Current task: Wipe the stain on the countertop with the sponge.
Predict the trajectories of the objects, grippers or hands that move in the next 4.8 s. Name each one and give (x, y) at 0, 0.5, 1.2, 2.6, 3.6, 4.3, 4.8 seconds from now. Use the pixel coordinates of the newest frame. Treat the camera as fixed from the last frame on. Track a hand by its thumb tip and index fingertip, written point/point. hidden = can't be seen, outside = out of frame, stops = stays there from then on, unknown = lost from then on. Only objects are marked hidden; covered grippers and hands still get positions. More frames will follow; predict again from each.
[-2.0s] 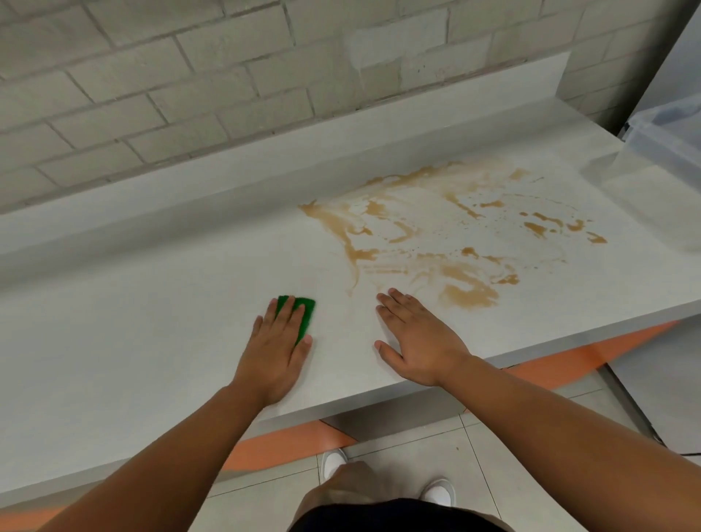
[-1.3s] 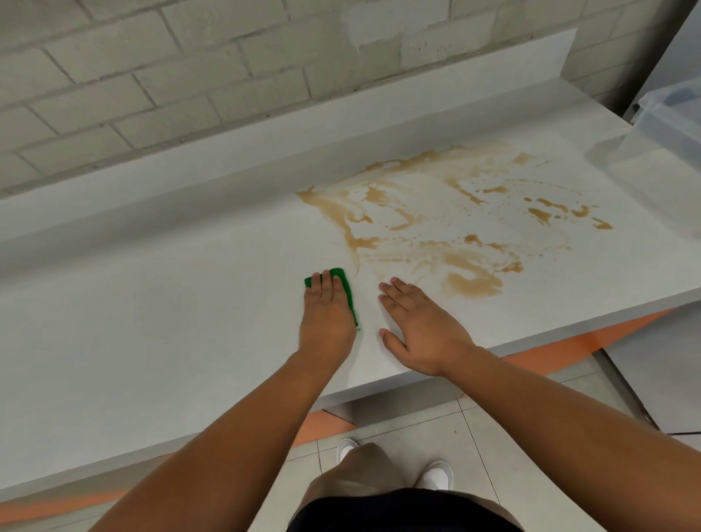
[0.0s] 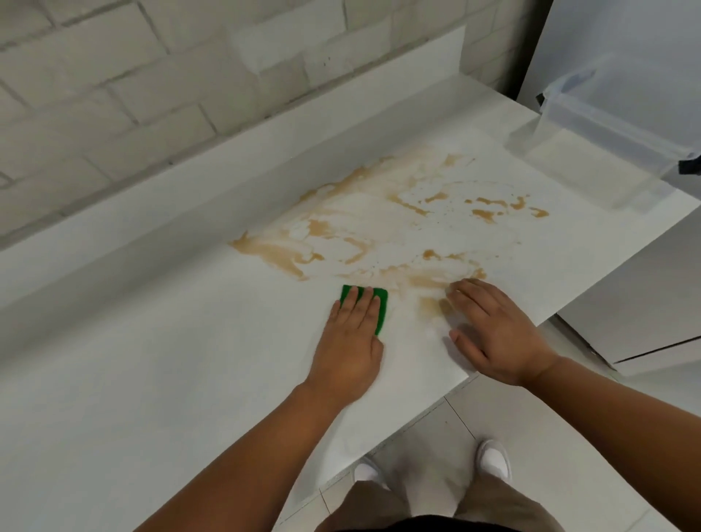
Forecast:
green sponge: (363, 309) (406, 298) (414, 329) (444, 319) (472, 315) (483, 313) (478, 310)
left hand: (373, 335)/(373, 297) (423, 314)/(410, 278) (430, 354)/(414, 315) (466, 339)/(443, 303) (520, 318)/(466, 286) (533, 316)/(477, 285) (387, 314)/(376, 289)
right hand: (451, 328)/(450, 294) (513, 308)/(498, 275) (537, 310)/(516, 276) (533, 310)/(514, 273) (535, 313)/(515, 274) (537, 308)/(515, 273) (472, 322)/(464, 288)

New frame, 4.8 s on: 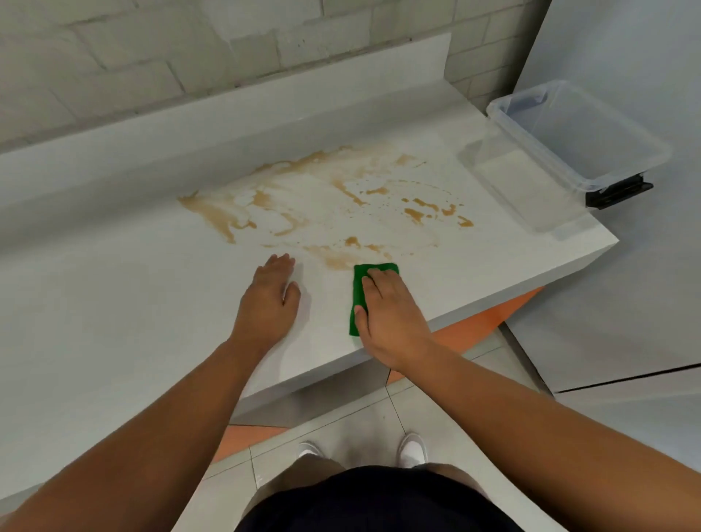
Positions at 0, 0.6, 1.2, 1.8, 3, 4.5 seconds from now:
green sponge: (372, 296) (363, 266) (356, 245) (309, 254) (284, 269) (244, 236)
left hand: (290, 284)/(290, 261) (210, 282)/(216, 263) (191, 277)/(200, 263) (191, 279)/(201, 265) (172, 279)/(174, 255) (155, 257)/(152, 239)
right hand: (360, 305)/(368, 274) (353, 276)/(366, 242) (346, 255)/(356, 226) (297, 266)/(302, 237) (276, 274)/(275, 247) (233, 249)/(235, 222)

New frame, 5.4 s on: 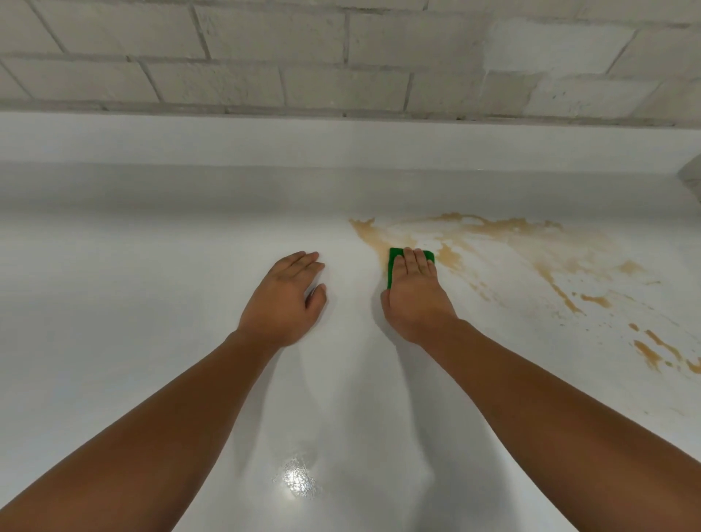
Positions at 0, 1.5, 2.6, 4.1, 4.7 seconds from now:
green sponge: (411, 271) (389, 256) (383, 213) (371, 238) (360, 277)
left hand: (319, 286)/(319, 265) (320, 286)/(319, 266) (296, 251)/(292, 232) (287, 250)/(283, 227) (352, 275)/(352, 251)
right hand: (390, 283)/(403, 251) (380, 266)/(376, 236) (370, 223)/(372, 197) (367, 250)/(357, 222) (383, 272)/(370, 235)

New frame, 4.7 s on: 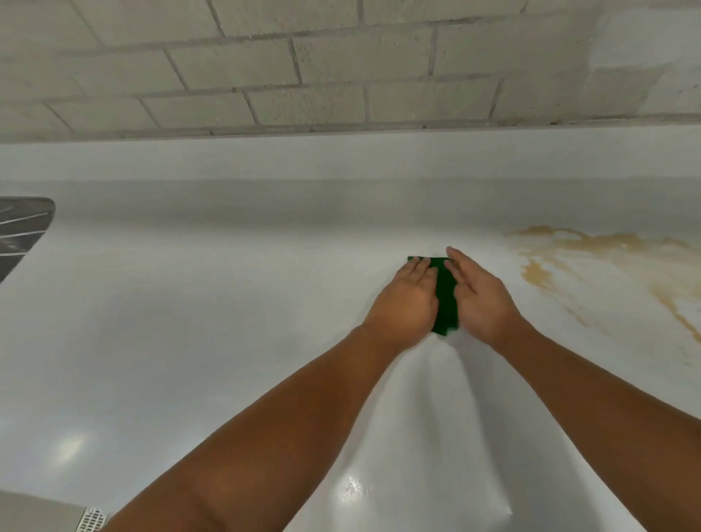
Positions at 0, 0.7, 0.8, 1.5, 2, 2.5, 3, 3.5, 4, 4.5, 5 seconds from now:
green sponge: (437, 293) (414, 274) (427, 270) (548, 320) (576, 337) (606, 386) (664, 487) outside outside outside outside
left hand: (428, 289)/(429, 265) (426, 291)/(415, 256) (443, 284)/(433, 252) (557, 340)/(564, 312) (603, 359)/(593, 317) (651, 417)/(603, 361) outside/(654, 453) outside outside outside outside
right hand: (462, 289)/(449, 249) (535, 372)/(531, 339) (547, 384)/(548, 347) (618, 436)/(617, 393) outside outside outside outside stops

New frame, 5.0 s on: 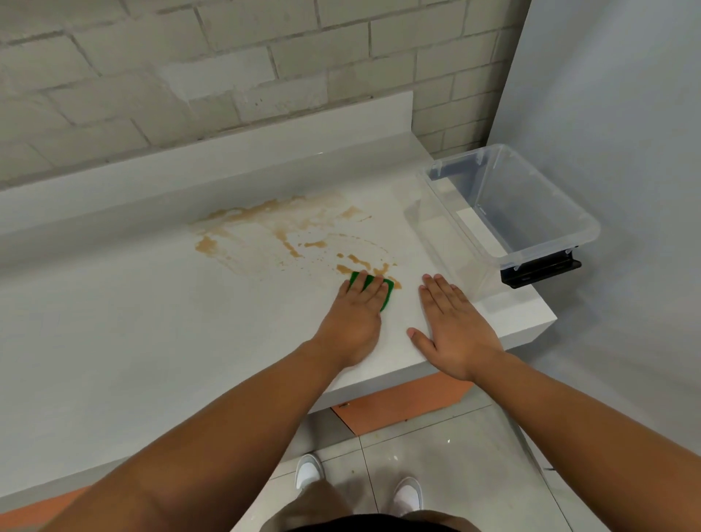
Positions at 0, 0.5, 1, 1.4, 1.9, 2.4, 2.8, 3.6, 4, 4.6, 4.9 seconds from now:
green sponge: (369, 293) (360, 262) (363, 276) (378, 298) (369, 306) (369, 306) (390, 309) (390, 301) (399, 265) (366, 245) (325, 272)
left hand: (375, 305)/(383, 274) (365, 267)/(367, 244) (358, 284)/(373, 265) (370, 308)/(387, 288) (361, 320)/(377, 301) (363, 318)/(378, 300) (387, 326)/(404, 303) (289, 278)/(300, 266) (227, 306)/(233, 293) (199, 300)/(188, 284) (196, 300)/(188, 284)
right hand: (412, 325)/(425, 282) (412, 323)/(426, 281) (413, 324)/(427, 281) (411, 325)/(427, 280) (411, 325)/(427, 281) (412, 326)/(428, 280) (411, 327)/(426, 281) (358, 308)/(381, 277) (381, 273)/(389, 245) (358, 248)/(366, 224) (323, 280)/(313, 261)

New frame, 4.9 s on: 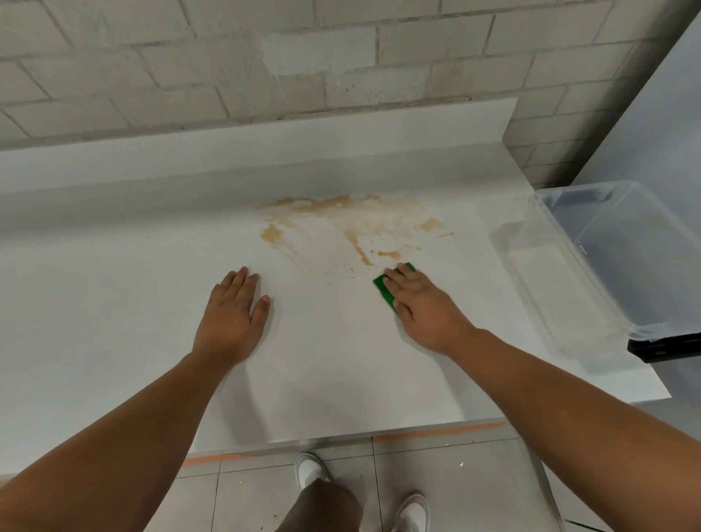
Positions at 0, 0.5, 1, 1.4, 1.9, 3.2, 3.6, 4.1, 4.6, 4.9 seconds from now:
green sponge: (401, 290) (390, 305) (394, 306) (389, 287) (338, 261) (319, 245) (311, 239) (285, 230) (275, 235) (247, 253)
left hand: (262, 296)/(252, 275) (261, 296)/(252, 276) (263, 298)/(252, 277) (260, 292)/(254, 279) (232, 263)/(230, 249) (220, 249)/(219, 233) (209, 241)/(210, 228) (207, 240)/(210, 228) (197, 241)/(209, 228) (194, 242)/(208, 228)
right hand: (399, 299)/(388, 275) (390, 314)/(377, 289) (392, 306)/(383, 280) (384, 291)/(378, 272) (331, 270)/(328, 250) (308, 247)/(310, 224) (300, 237)/(300, 216) (274, 228)/(274, 207) (268, 236)/(262, 216) (244, 259)/(233, 243)

